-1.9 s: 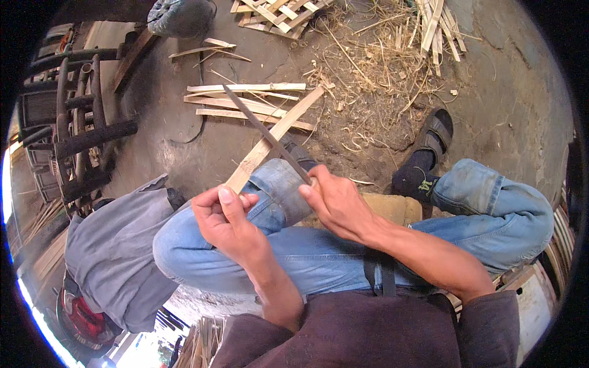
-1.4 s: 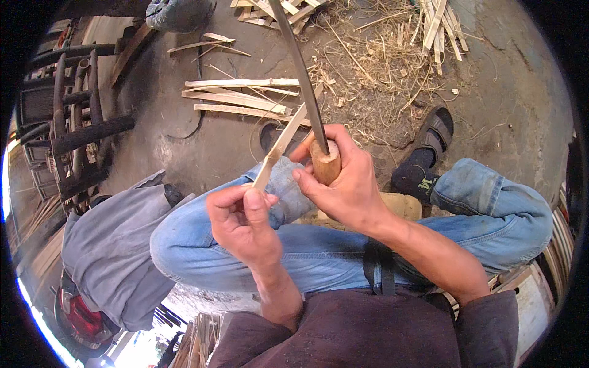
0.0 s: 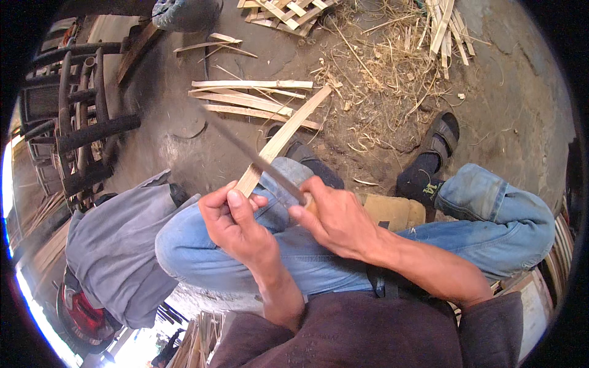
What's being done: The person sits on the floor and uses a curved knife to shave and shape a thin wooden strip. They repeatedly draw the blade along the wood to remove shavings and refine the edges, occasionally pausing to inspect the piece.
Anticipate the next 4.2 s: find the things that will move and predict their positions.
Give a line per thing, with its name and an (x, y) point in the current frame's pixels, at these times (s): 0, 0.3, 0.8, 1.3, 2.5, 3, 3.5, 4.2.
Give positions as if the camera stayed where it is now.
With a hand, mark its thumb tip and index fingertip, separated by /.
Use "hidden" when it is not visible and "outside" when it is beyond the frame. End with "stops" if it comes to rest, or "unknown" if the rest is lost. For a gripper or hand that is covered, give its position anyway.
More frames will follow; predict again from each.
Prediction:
long knife with wooden handle: (267, 167) (279, 167) (280, 97) (221, 113) (254, 98) (330, 76) (298, 195) (295, 183)
thin pale wooden strip: (279, 141) (282, 142) (289, 163) (274, 163) (282, 161) (288, 159) (305, 148) (305, 140)
left hand: (228, 192)/(233, 188) (235, 192)/(237, 187) (242, 201)/(243, 194) (233, 190)/(237, 185) (238, 191)/(241, 186) (247, 193)/(245, 188) (275, 204)/(260, 200) (263, 198)/(250, 195)
right hand: (291, 217)/(308, 197) (309, 199)/(325, 182) (292, 180)/(308, 141) (276, 161)/(282, 132) (285, 163)/(294, 135) (296, 146)/(307, 120) (350, 243)/(358, 212) (329, 236)/(341, 203)

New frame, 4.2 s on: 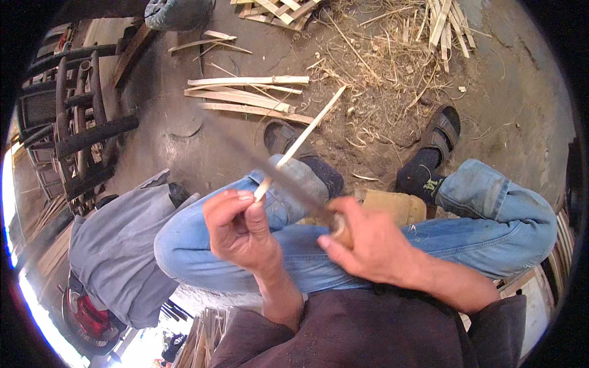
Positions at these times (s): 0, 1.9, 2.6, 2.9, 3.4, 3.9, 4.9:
long knife with wooden handle: (290, 187) (366, 155) (390, 131) (375, 169) (376, 186) (399, 124) (387, 155)
thin pale wooden strip: (297, 144) (321, 165) (368, 142) (372, 143) (374, 136) (378, 139) (376, 141)
left hand: (256, 204)/(244, 201) (310, 240)/(286, 242) (360, 203)/(370, 198) (366, 204)/(378, 204) (367, 206)/(376, 214) (371, 205)/(381, 207) (365, 206)/(376, 208)
right hand: (324, 239)/(337, 205) (349, 182)/(357, 174) (378, 157)/(389, 151) (409, 196)/(417, 178) (419, 193)/(422, 183) (424, 157)/(428, 145) (418, 187)/(421, 178)

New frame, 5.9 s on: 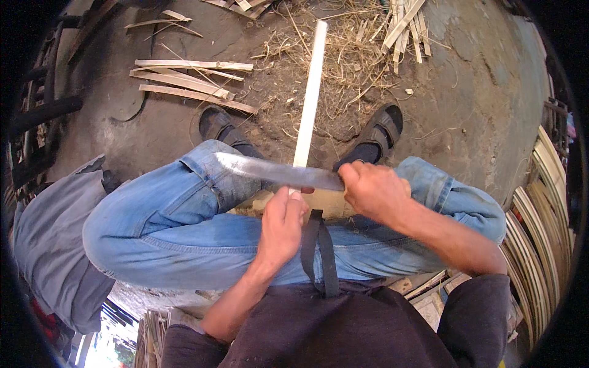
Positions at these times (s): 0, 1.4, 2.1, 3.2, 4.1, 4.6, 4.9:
long knife with wooden handle: (308, 178) (345, 112) (316, 179) (316, 188) (303, 188) (305, 155) (330, 118)
thin pale wooden strip: (308, 115) (327, 122) (318, 114) (313, 116) (314, 123) (308, 125) (308, 133)
left hand: (296, 193)/(302, 194) (306, 212)/(318, 206) (296, 214)/(308, 206) (291, 216)/(306, 217) (293, 226)/(307, 227) (292, 221)/(305, 222) (292, 230)/(306, 230)
right hand: (347, 195)/(348, 183) (378, 149)/(382, 142) (366, 183)/(366, 170) (368, 189)/(369, 180) (356, 189)/(356, 177) (354, 174)/(354, 159) (369, 157)/(373, 146)

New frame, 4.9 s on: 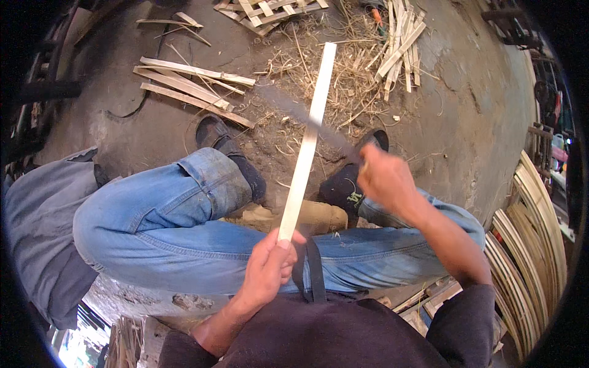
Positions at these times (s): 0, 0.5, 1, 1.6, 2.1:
long knife with wooden handle: (327, 133) (319, 122) (362, 103) (300, 207) (310, 183)
thin pale wooden strip: (308, 145) (298, 138) (328, 157) (311, 133) (320, 145)
left hand: (286, 235)/(298, 237) (283, 236)/(295, 236) (304, 246)/(317, 242) (292, 230)/(303, 228) (296, 240)/(307, 238)
right hand: (360, 172)/(364, 162) (346, 170)/(346, 157) (332, 137)/(335, 130) (349, 212)/(352, 204) (363, 178)/(365, 174)

